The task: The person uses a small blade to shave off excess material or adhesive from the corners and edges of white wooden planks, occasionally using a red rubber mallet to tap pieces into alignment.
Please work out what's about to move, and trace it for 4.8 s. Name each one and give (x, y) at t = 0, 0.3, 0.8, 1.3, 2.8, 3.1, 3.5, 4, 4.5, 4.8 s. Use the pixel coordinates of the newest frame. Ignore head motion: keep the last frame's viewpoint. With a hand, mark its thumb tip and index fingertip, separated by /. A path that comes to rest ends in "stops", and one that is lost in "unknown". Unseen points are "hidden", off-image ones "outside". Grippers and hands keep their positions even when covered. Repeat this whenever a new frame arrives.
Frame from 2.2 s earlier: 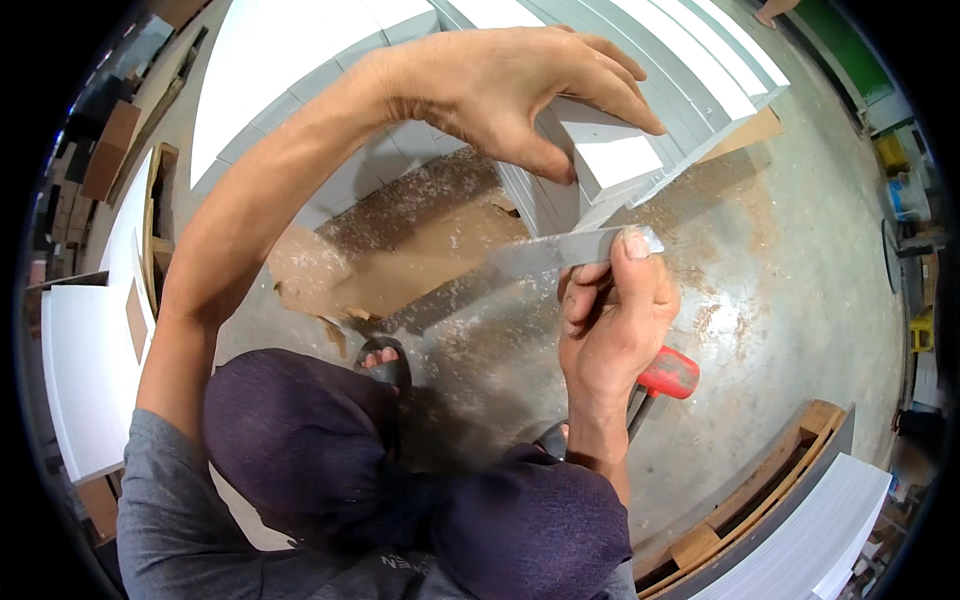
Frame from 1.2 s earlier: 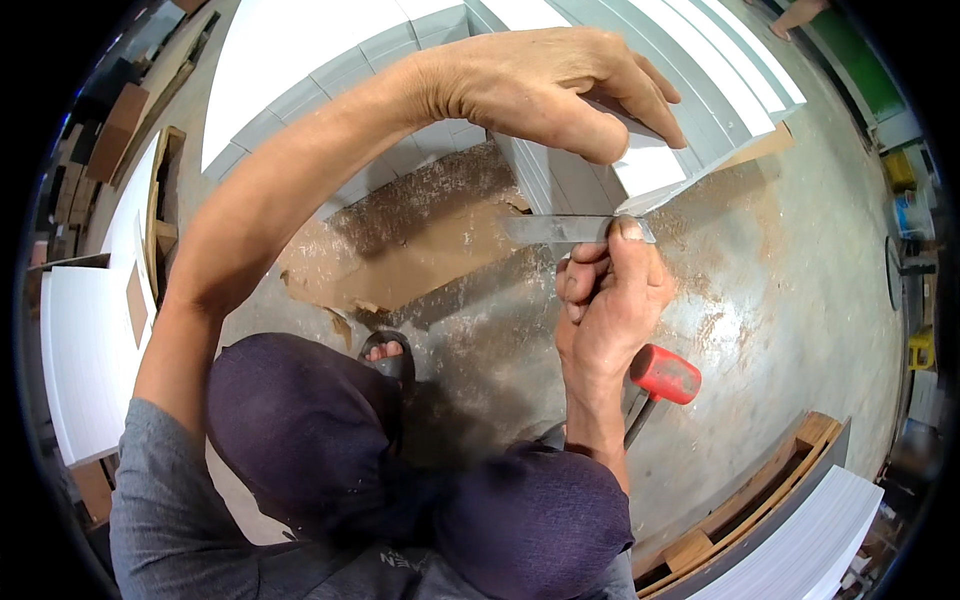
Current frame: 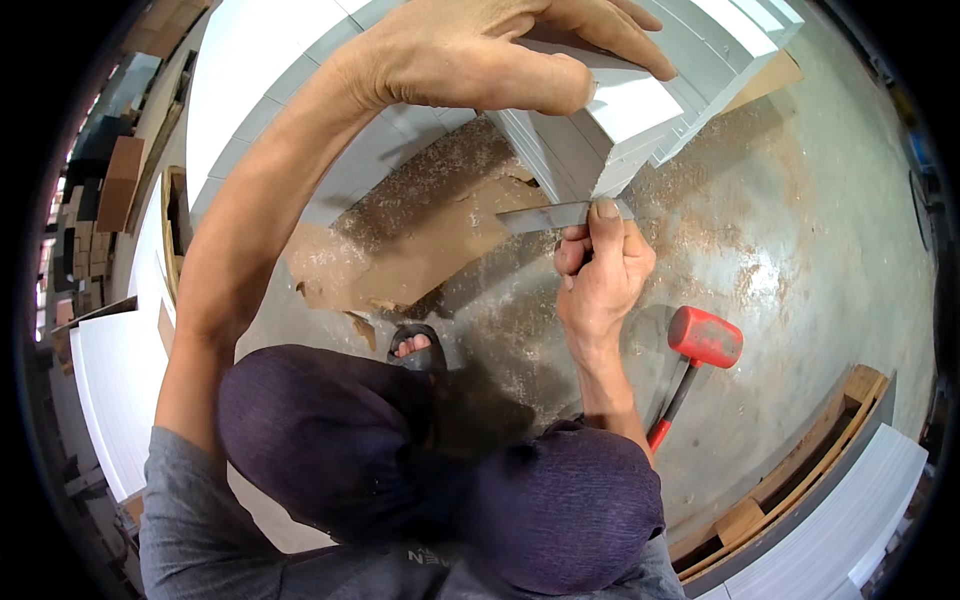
small metal blade: (562, 216) (534, 196) (529, 208) (538, 210) (547, 233) (536, 282) (558, 233) (552, 235) (576, 229) (557, 191)
left hand: (533, 121)/(674, 76) (503, 106)/(629, 68) (502, 130)/(628, 76) (533, 131)/(650, 69) (597, 164)/(664, 80) (579, 90)/(645, 22) (487, 186)/(499, 221) (537, 236)/(529, 264) (550, 211)/(542, 237) (555, 193)/(566, 210)
right hand: (608, 192)/(575, 230) (593, 170)/(550, 220) (577, 196)/(538, 239) (576, 197)/(548, 242) (580, 225)/(552, 257) (558, 271)/(544, 301) (612, 209)/(583, 265) (590, 222)/(565, 258) (644, 201)/(596, 248) (649, 191)/(605, 235)

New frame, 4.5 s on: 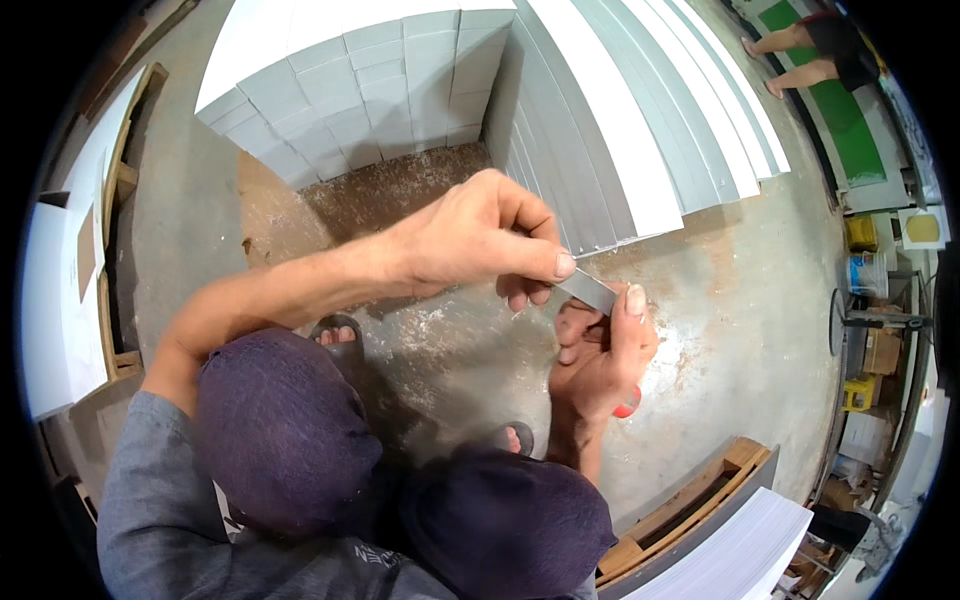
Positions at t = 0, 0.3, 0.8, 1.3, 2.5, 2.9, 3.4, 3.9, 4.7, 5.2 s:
small metal blade: (581, 285) (580, 252) (571, 257) (544, 254) (608, 229) (611, 229) (595, 234) (567, 246) (543, 254) (532, 264)
left hand: (573, 267)/(551, 282) (593, 259)/(584, 270) (579, 265)/(572, 293) (570, 232)/(549, 265) (628, 225)/(613, 265) (624, 229)/(614, 260) (605, 233)/(591, 265) (570, 236)/(564, 266) (552, 247)/(542, 273) (535, 256)/(525, 276)
right hand: (635, 281)/(586, 303) (642, 275)/(599, 296) (622, 284)/(584, 320) (738, 249)/(729, 239) (656, 154)/(647, 135) (657, 157)/(647, 136) (655, 157)/(646, 134) (655, 159)/(643, 135) (660, 159)/(647, 137) (663, 163)/(650, 141)

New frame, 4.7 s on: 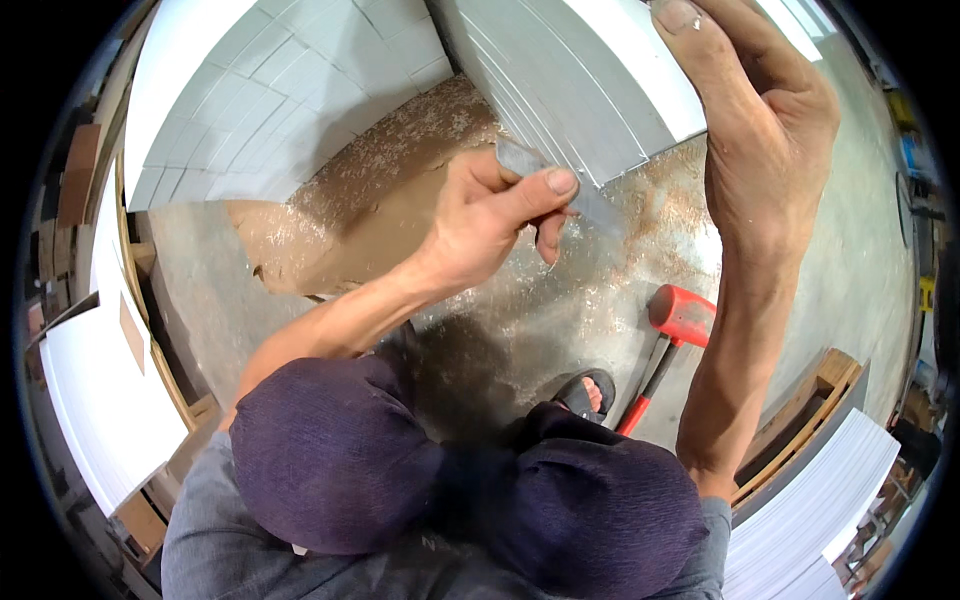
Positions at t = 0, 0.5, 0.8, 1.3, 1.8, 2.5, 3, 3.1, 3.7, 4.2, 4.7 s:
small metal blade: (558, 184) (554, 197) (530, 200) (529, 224) (458, 269) (469, 223) (537, 185) (530, 190) (515, 230) (479, 226) (471, 228)
left hand: (566, 173)/(566, 208) (555, 186)/(551, 213) (542, 197)/(536, 213) (527, 218)/(527, 243) (460, 259)/(460, 276) (469, 218)/(474, 229) (531, 179)/(535, 200) (528, 185)/(530, 205) (518, 224)/(524, 238) (479, 221)/(484, 234) (470, 222)/(474, 237)
right hand: (665, 7)/outside (672, 11)/outside (675, 2)/outside outside (589, 208)/(583, 169) (534, 243)/(512, 247) (576, 208)/(546, 219) (565, 210)/(540, 221) (549, 221)/(536, 244) (553, 180)/(586, 196) (538, 227)/(582, 182)

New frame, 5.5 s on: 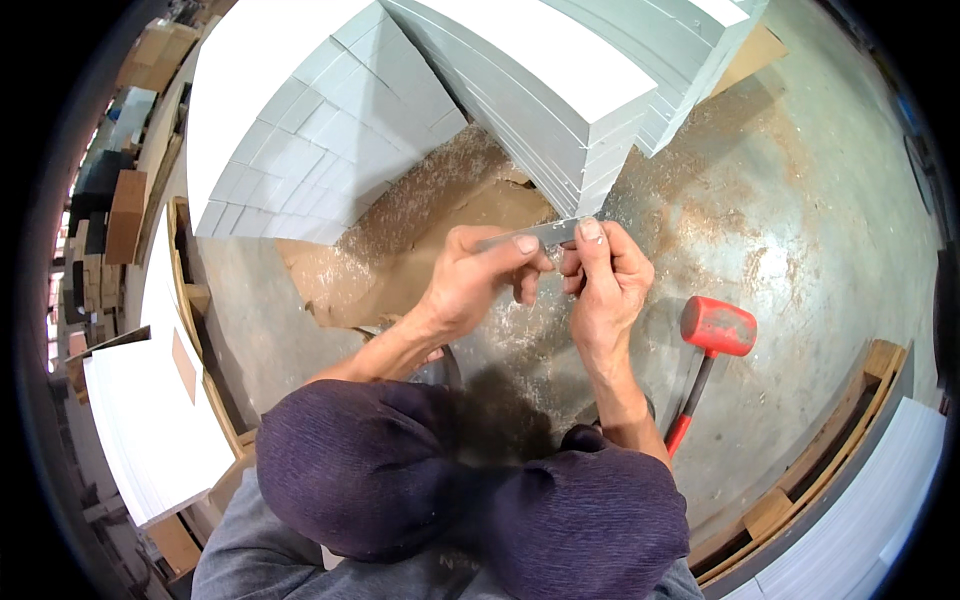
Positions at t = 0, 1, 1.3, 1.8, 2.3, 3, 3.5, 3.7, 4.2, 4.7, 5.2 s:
small metal blade: (537, 237) (549, 229) (548, 207) (556, 210) (557, 215) (555, 250) (524, 286) (532, 278) (582, 282) (563, 303) (577, 287)
left hand: (529, 238)/(540, 264) (539, 214)/(548, 241) (534, 202)/(543, 230) (539, 199)/(544, 225) (539, 207)/(542, 232) (551, 247)/(548, 269) (522, 285)/(520, 305) (516, 273)/(518, 295) (541, 263)/(530, 263) (591, 208)/(556, 206) (554, 232)/(547, 217)
right hand: (589, 223)/(568, 242) (598, 211)/(580, 239) (600, 200)/(580, 227) (609, 200)/(587, 231) (601, 205)/(584, 235) (584, 240)/(571, 257) (559, 234)/(591, 238) (567, 242)/(585, 245) (589, 276)/(580, 297) (563, 290)/(552, 304) (586, 280)/(590, 262)

